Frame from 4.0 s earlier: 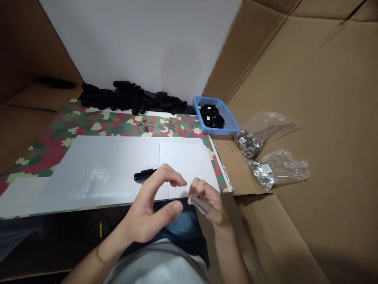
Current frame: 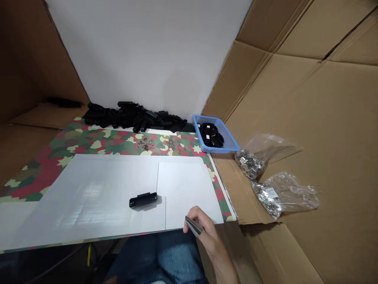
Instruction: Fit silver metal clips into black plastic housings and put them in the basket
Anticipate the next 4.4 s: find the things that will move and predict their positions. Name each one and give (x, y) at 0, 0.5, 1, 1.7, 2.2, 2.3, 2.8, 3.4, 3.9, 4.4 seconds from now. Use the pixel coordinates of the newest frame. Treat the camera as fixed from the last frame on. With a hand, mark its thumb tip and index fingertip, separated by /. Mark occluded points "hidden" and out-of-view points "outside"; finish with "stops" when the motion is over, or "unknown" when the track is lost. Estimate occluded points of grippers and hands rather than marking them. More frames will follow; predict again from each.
silver metal clip: (194, 226) (194, 221) (178, 229) (143, 246) (165, 250) (158, 242) (148, 232) (154, 231) (158, 234) (157, 234)
right hand: (189, 220)/(187, 230) (188, 218)/(186, 225) (172, 226)/(174, 240) (170, 244)/(165, 255) (157, 248)/(160, 251) (160, 244)/(162, 250) (154, 239)/(156, 252) (160, 232)/(161, 239) (162, 245)/(160, 238) (161, 248)/(158, 238)

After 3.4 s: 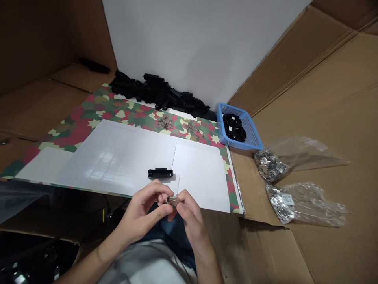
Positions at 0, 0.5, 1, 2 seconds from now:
right hand: (178, 203)/(176, 209) (179, 214)/(175, 208) (178, 216)/(173, 207) (174, 205)/(171, 206)

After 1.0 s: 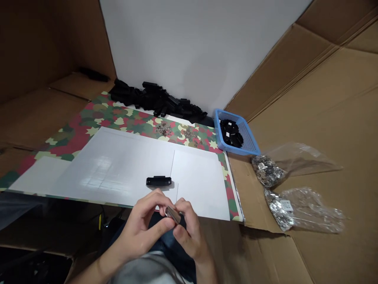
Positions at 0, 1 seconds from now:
right hand: (177, 228)/(171, 217) (172, 215)/(169, 216)

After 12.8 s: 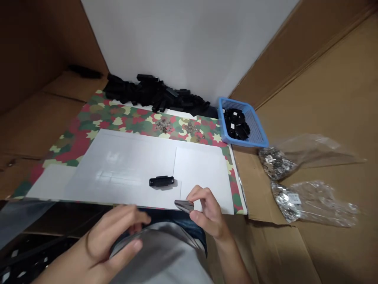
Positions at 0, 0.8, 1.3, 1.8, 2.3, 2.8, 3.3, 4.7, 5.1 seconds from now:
silver metal clip: (184, 206) (187, 227) (236, 202) (200, 204) (180, 203) (180, 202) (182, 199) (180, 202) (190, 200)
left hand: (140, 235)/(146, 218) (180, 228)/(182, 225) (134, 196)/(139, 186) (180, 208)/(183, 187) (178, 203)/(180, 195) (178, 204)/(178, 197) (180, 203)/(181, 190) (180, 202)/(181, 198) (179, 201)/(181, 188)
right hand: (191, 211)/(190, 203) (186, 235)/(183, 222) (239, 202)/(240, 199) (204, 196)/(199, 195) (187, 208)/(185, 196) (184, 198)/(185, 198) (184, 194)/(182, 204) (183, 204)/(181, 196) (189, 204)/(188, 196)

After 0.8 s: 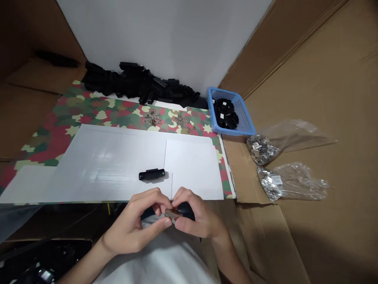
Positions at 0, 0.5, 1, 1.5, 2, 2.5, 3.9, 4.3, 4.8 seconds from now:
silver metal clip: (174, 215) (224, 188) (188, 191) (167, 192) (167, 191) (169, 188) (168, 191) (178, 189) (204, 180)
left hand: (170, 216)/(172, 214) (122, 191)/(127, 180) (170, 198)/(172, 177) (168, 193)/(169, 185) (168, 194)/(167, 187) (170, 193)/(170, 180) (169, 192)/(171, 188) (168, 191)/(171, 179) (155, 184)/(156, 171)
right hand: (176, 222)/(173, 211) (227, 187)/(228, 184) (193, 184)/(188, 184) (177, 197)/(175, 186) (174, 188)/(175, 188) (174, 185)/(173, 194) (173, 194)/(171, 187) (179, 193)/(179, 186) (203, 185)/(201, 180)

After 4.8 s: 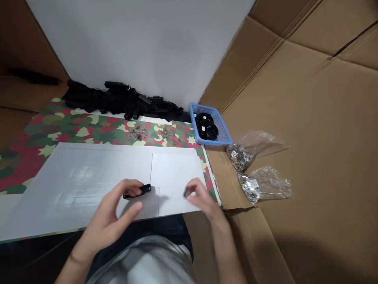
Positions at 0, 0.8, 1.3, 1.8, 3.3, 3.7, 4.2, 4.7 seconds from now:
silver metal clip: (187, 192) (225, 171) stops
black plastic housing: (138, 191) (136, 191) (150, 210) (161, 210) (152, 221) (157, 224) (162, 229) (125, 174)
left hand: (139, 201)/(141, 187) (129, 198)/(129, 186) (147, 213)/(152, 204) (150, 218)/(149, 208) (144, 227)/(145, 224) (147, 222)/(158, 209) (150, 231)/(158, 221) (121, 187)/(125, 180)
right hand: (188, 196)/(187, 191) (231, 171)/(236, 172) (149, 220)/(151, 209) (162, 222)/(160, 206) (148, 232)/(152, 219) (166, 224)/(156, 223) (164, 225)/(152, 230) (232, 171)/(233, 171)

